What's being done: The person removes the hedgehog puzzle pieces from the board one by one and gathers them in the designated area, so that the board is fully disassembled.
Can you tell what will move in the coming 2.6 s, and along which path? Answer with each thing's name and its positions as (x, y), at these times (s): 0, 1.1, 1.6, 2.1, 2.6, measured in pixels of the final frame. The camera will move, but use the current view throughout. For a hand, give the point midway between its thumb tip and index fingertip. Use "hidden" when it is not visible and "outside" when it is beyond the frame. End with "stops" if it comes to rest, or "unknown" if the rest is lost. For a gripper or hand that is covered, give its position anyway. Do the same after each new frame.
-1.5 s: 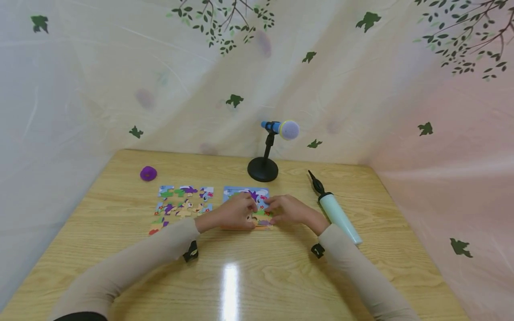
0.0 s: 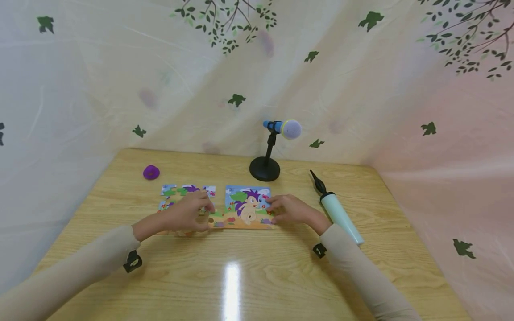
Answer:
orange and green corner puzzle piece: (216, 222) (208, 230) stops
left hand: (212, 222) (204, 229) stops

